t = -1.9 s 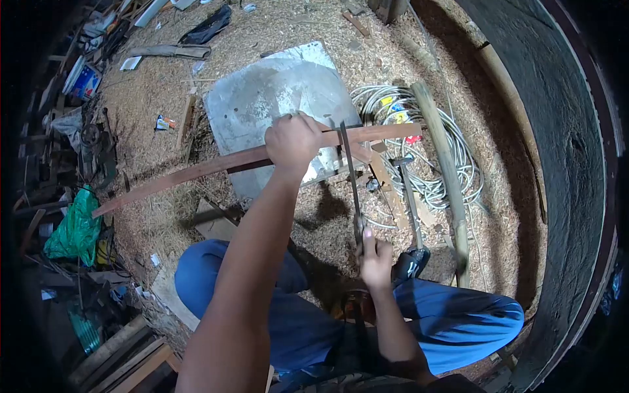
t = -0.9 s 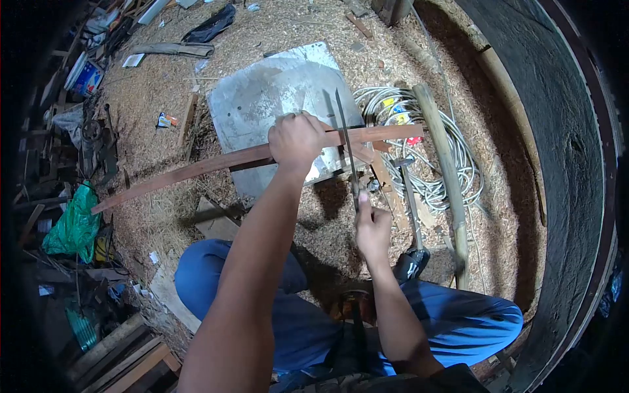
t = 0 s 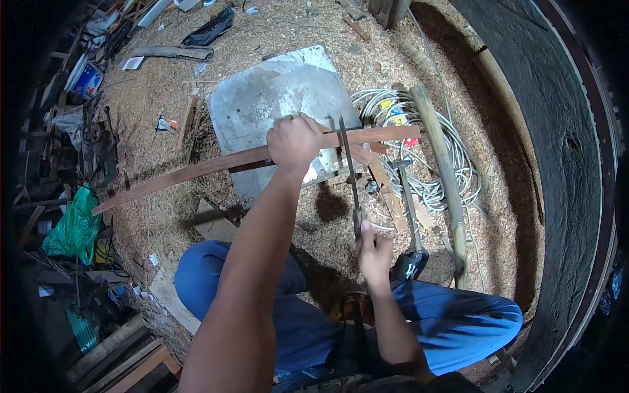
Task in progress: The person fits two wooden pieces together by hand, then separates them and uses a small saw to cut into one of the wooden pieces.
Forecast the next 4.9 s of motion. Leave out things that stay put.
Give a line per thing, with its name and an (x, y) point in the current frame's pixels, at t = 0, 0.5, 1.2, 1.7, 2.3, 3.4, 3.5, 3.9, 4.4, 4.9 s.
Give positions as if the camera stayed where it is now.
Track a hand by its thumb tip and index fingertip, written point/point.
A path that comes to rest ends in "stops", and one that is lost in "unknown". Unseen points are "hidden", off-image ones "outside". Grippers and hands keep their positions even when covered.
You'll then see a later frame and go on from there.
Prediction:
small hand saw: (355, 194) (357, 201) (355, 190) (358, 203) (352, 168) (352, 171) (349, 162) (350, 161) (356, 197) (357, 198)
right hand: (366, 218)/(359, 249) (366, 221)/(360, 251) (366, 216)/(359, 247) (369, 221)/(361, 251) (364, 196)/(359, 228) (365, 196)/(360, 228) (362, 188)/(356, 218) (364, 187)/(357, 221) (368, 221)/(360, 251) (369, 220)/(360, 252)

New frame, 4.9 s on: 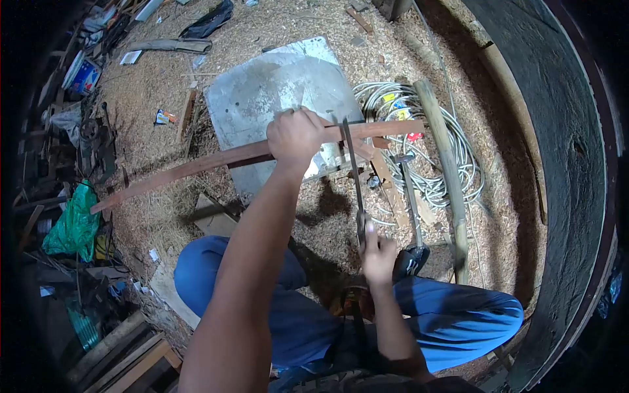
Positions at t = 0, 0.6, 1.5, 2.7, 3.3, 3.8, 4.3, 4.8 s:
small hand saw: (359, 195) (353, 161) (358, 188) (357, 182) (353, 159) (351, 153) (356, 181) (361, 199)
right hand: (371, 217)/(361, 249) (367, 192)/(360, 224) (368, 215)/(359, 245) (368, 209)/(358, 239) (365, 183)/(359, 217) (365, 185)/(360, 218) (366, 209)/(358, 240) (368, 217)/(359, 246)

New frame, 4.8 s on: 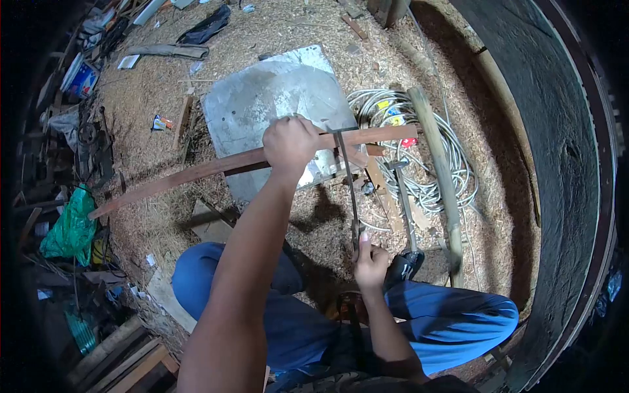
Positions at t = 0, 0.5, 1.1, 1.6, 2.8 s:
small hand saw: (355, 206) (350, 184) (348, 176) (353, 199) (352, 202)
right hand: (362, 223)/(354, 252) (364, 209)/(356, 238) (358, 204)/(351, 234) (364, 221)/(353, 252) (363, 223)/(350, 251)

